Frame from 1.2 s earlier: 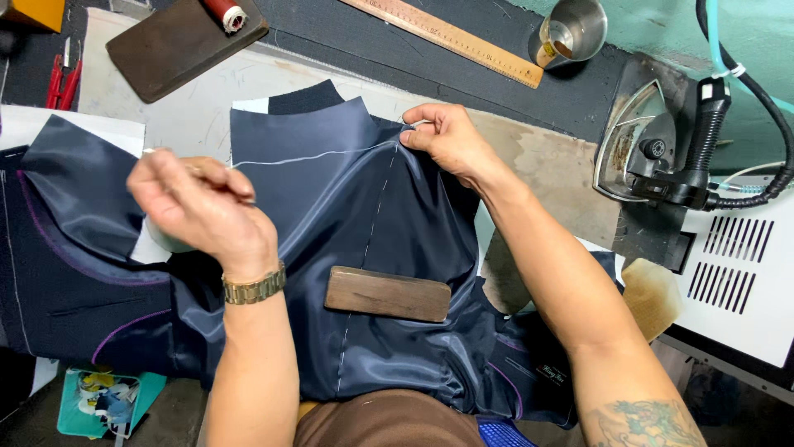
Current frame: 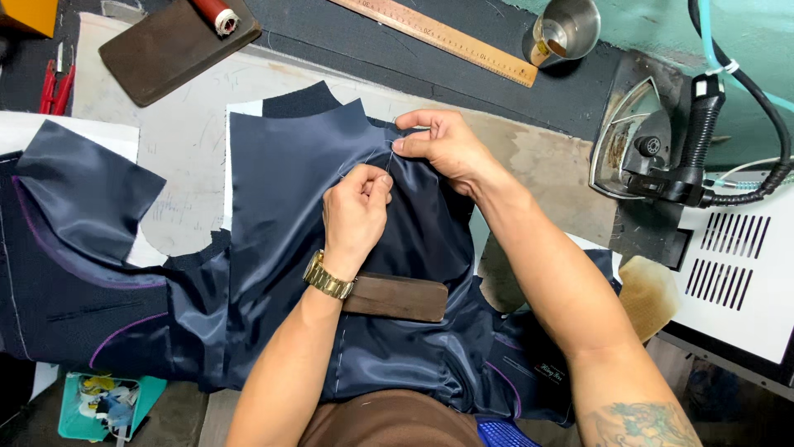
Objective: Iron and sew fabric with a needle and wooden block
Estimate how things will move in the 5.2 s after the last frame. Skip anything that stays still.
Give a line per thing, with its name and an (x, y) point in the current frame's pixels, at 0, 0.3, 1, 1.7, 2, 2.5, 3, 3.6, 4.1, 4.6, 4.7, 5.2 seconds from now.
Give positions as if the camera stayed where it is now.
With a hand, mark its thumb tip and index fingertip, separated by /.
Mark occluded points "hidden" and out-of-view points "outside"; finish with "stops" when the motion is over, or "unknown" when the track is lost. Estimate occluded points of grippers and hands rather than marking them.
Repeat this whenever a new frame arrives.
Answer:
sewing needle with white thread: (390, 161) (386, 149) (201, 213) (394, 158) (393, 158) (384, 159) (275, 152) (302, 142) (255, 141) (381, 165) (385, 169) (386, 171)
left hand: (383, 178)/(389, 183) (374, 145)/(375, 141) (191, 211)/(196, 205) (388, 173)/(395, 175) (386, 171)/(392, 172) (381, 163)/(380, 161) (276, 152)/(280, 153) (294, 144)/(300, 145) (254, 140)/(255, 137) (379, 174)/(373, 167) (385, 184)/(380, 185) (384, 188)/(379, 190)
right hand: (399, 149)/(398, 128) (388, 156)/(390, 131) (395, 138)/(397, 120) (401, 143)/(397, 120) (401, 145)/(395, 122) (392, 153)/(390, 133) (395, 141)/(394, 124) (356, 185)/(347, 157) (386, 150)/(386, 128) (384, 151)/(387, 132) (388, 149)/(391, 130) (390, 153)/(395, 136)

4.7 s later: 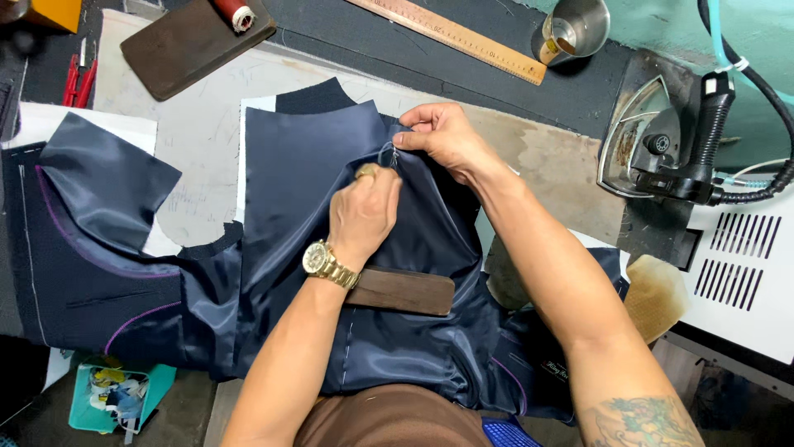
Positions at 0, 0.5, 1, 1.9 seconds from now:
sewing needle with white thread: (395, 161) (396, 163) (338, 159) (219, 140)
left hand: (394, 176)/(389, 177) (394, 179)/(388, 182) (332, 161)/(336, 156) (209, 136)/(227, 139)

